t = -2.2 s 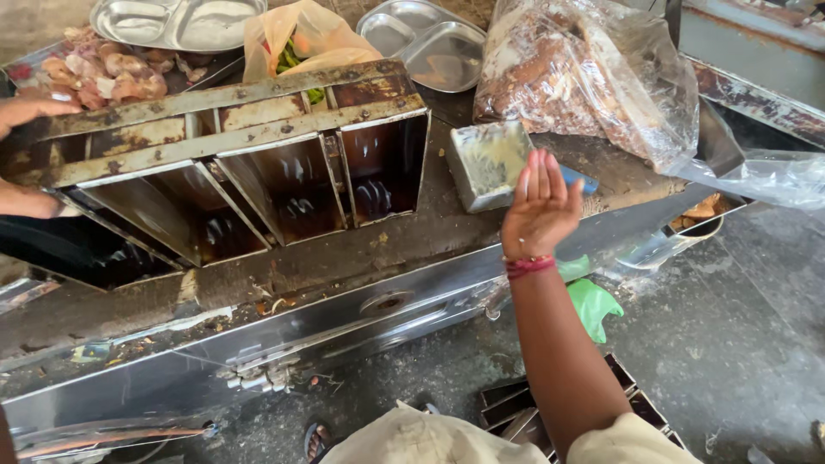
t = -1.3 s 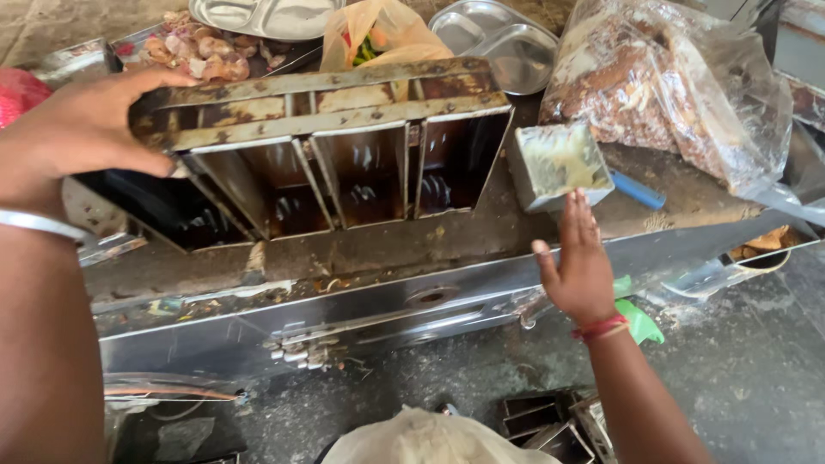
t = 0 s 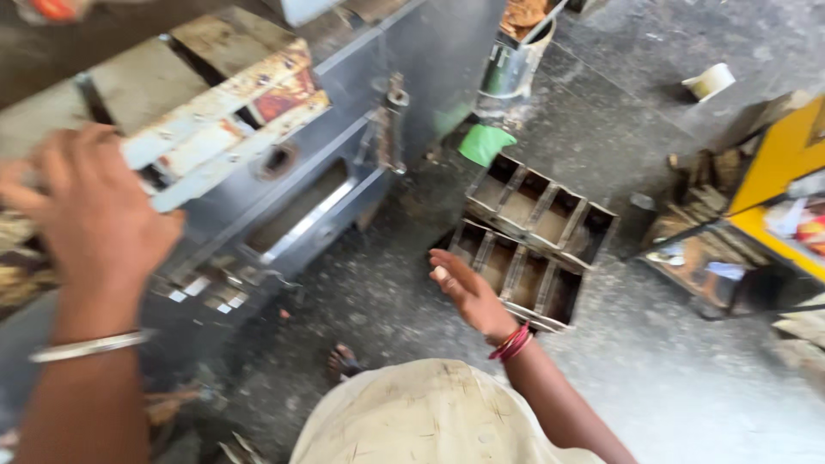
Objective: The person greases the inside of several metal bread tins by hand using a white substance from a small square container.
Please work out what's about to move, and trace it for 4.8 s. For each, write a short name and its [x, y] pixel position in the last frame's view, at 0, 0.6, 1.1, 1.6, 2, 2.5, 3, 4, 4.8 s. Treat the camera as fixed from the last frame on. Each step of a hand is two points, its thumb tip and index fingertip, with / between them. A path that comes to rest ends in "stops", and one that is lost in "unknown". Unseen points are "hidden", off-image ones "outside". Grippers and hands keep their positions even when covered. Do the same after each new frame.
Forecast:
four-compartment metal bread tin: [142, 142] [494, 268] [558, 283] [434, 299] stops
left hand: [172, 196]/[118, 148] [454, 283]/[440, 284] [525, 289]/[533, 297] [399, 358]/[405, 348] [371, 418]/[374, 400] [289, 463]/[298, 440] outside outside outside
right hand: [444, 275]/[437, 254] [618, 349]/[597, 340] [681, 371]/[646, 364] [527, 279]/[514, 285] [458, 310]/[447, 318] [334, 343]/[334, 348] [216, 402]/[225, 408] [328, 391]/[326, 389] outside

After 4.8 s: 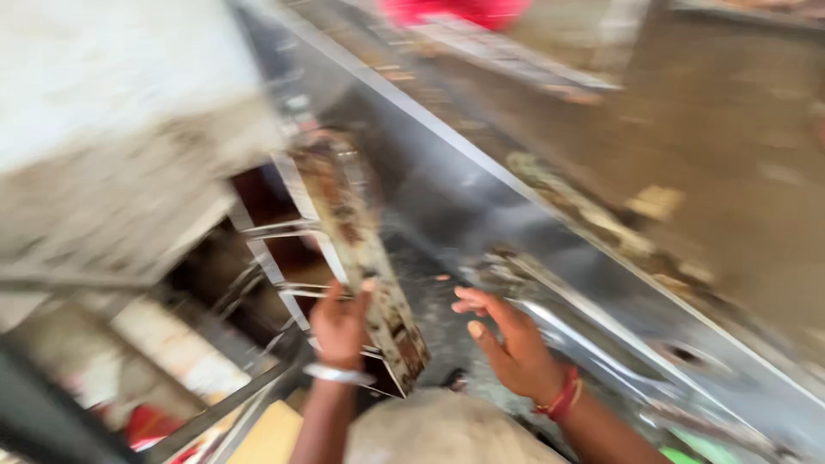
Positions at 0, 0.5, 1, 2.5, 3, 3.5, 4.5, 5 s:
four-compartment metal bread tin: [333, 264] [718, 137] [813, 170] outside outside outside outside outside
left hand: [368, 287]/[354, 272] outside outside outside outside outside/[801, 36] outside/[821, 35] outside/[804, 50]
right hand: [471, 320]/[465, 286] outside outside outside outside outside [822, 240]/[741, 177] [647, 103]/[697, 54]

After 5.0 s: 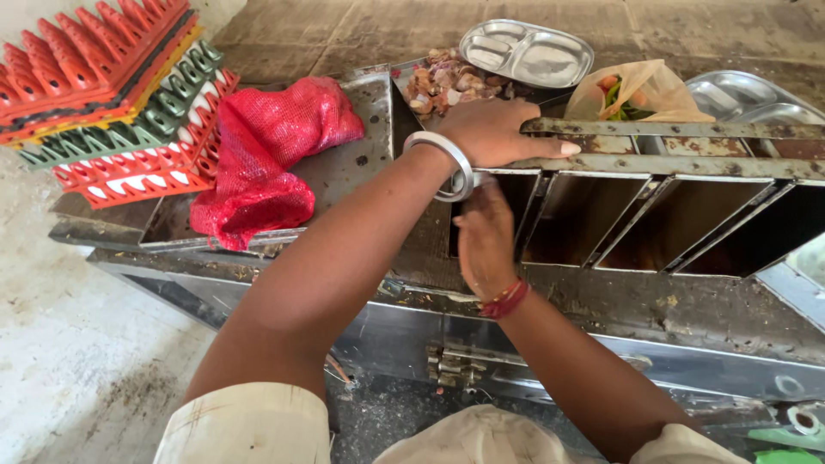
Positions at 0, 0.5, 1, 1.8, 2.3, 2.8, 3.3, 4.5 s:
four-compartment metal bread tin: [632, 196] [626, 196] [644, 189] [646, 206] [611, 199] [599, 201] [595, 197] [575, 193]
small square metal container of white grease: [799, 284] [799, 284] [799, 284] [799, 284] [799, 284] [799, 284] [799, 284] outside
left hand: [567, 158]/[524, 133] [566, 115]/[506, 146] [567, 125]/[520, 132] [556, 195]/[584, 109] [489, 188]/[516, 114] [480, 187]/[515, 111] [481, 188]/[510, 111] [466, 189]/[499, 109]
right hand: [462, 211]/[470, 164] [424, 251]/[448, 205] [434, 260]/[455, 229] [502, 260]/[529, 221] [640, 240]/[644, 217] [566, 271]/[598, 231] [673, 233]/[690, 218] [785, 319]/outside

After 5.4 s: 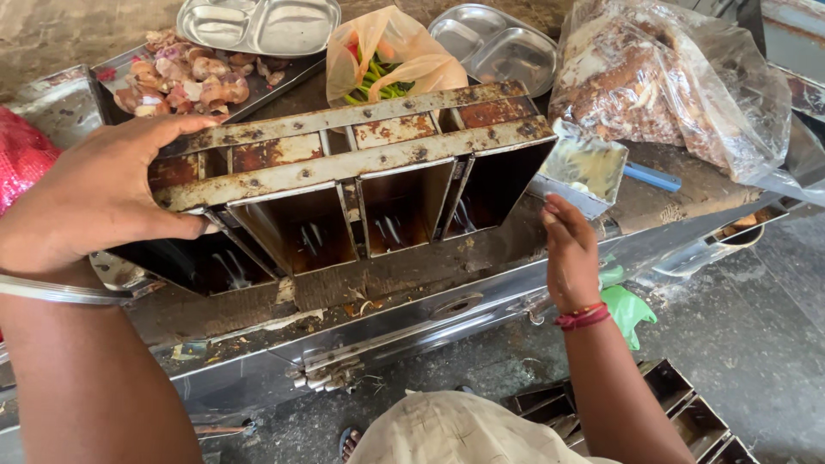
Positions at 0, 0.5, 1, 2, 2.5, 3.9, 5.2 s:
four-compartment metal bread tin: [342, 187] [337, 185] [335, 195] [340, 186] [365, 186] [367, 188] [366, 173]
small square metal container of white grease: [580, 174] [580, 174] [583, 176] [599, 174] [599, 174] [593, 177] [582, 181]
left hand: [203, 227]/[207, 117] [199, 230]/[206, 120] [197, 233]/[208, 122] [191, 226]/[195, 111] [139, 212]/[131, 173] [585, 132]/[579, 65] [170, 62]/[249, 110]
right hand: [551, 217]/[551, 198] [613, 219]/[617, 220] [624, 210]/[613, 214] [554, 229]/[583, 185] [509, 212]/[523, 174] [603, 209]/[600, 203] [161, 293]/[192, 254]

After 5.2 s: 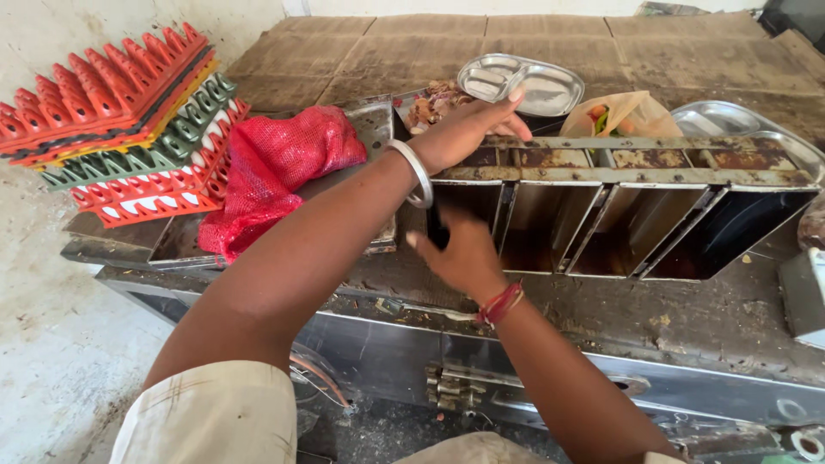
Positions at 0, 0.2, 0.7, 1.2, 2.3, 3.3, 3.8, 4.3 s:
four-compartment metal bread tin: [606, 204] [609, 197] [598, 189] [598, 196] [594, 199] [590, 188] [579, 195] [573, 192]
left hand: [514, 93]/[528, 137] [522, 96]/[530, 135] [520, 119]/[515, 131] [520, 117]/[514, 131] [517, 126]/[512, 136] [522, 131]/[521, 125] [514, 124]/[507, 116] [520, 143]/[516, 121]
right hand: [413, 240]/[435, 225] [400, 234]/[421, 196] [436, 277]/[455, 270] [489, 257]/[501, 199] [471, 265]/[502, 234] [557, 222]/[577, 193] [643, 283]/[663, 303] [654, 259]/[665, 217]

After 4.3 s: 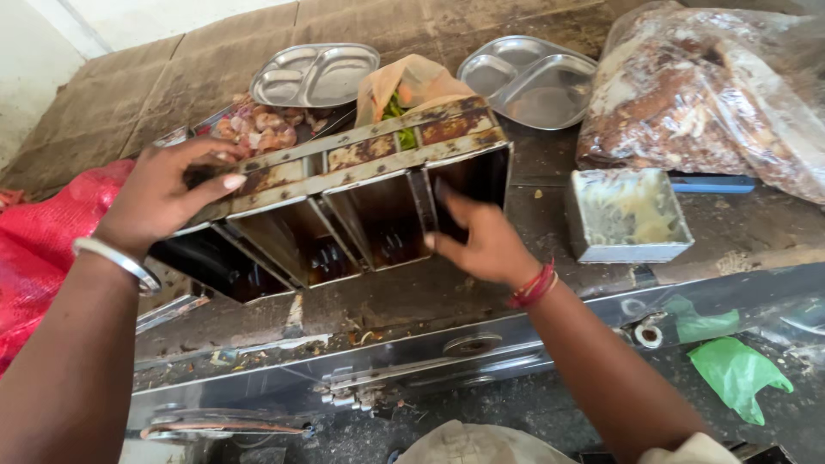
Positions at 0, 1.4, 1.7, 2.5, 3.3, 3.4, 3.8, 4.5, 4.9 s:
small square metal container of white grease: [627, 215] [627, 215] [627, 215] [627, 215] [627, 215] [611, 195] [613, 198] [623, 196] [594, 216]
left hand: [237, 183]/[236, 157] [262, 177]/[248, 153] [259, 180]/[250, 147] [252, 183]/[242, 148] [248, 177]/[237, 144] [244, 176]/[234, 144] [245, 178]/[241, 153] [247, 187]/[246, 156] [255, 214]/[257, 134]
right hand: [426, 239]/[431, 191] [581, 288]/[615, 258] [641, 261]/[642, 275] [606, 247]/[598, 286] [609, 250]/[615, 225] [596, 232]/[595, 216] [610, 235]/[633, 218] [620, 232]/[610, 217] [479, 217]/[448, 182]

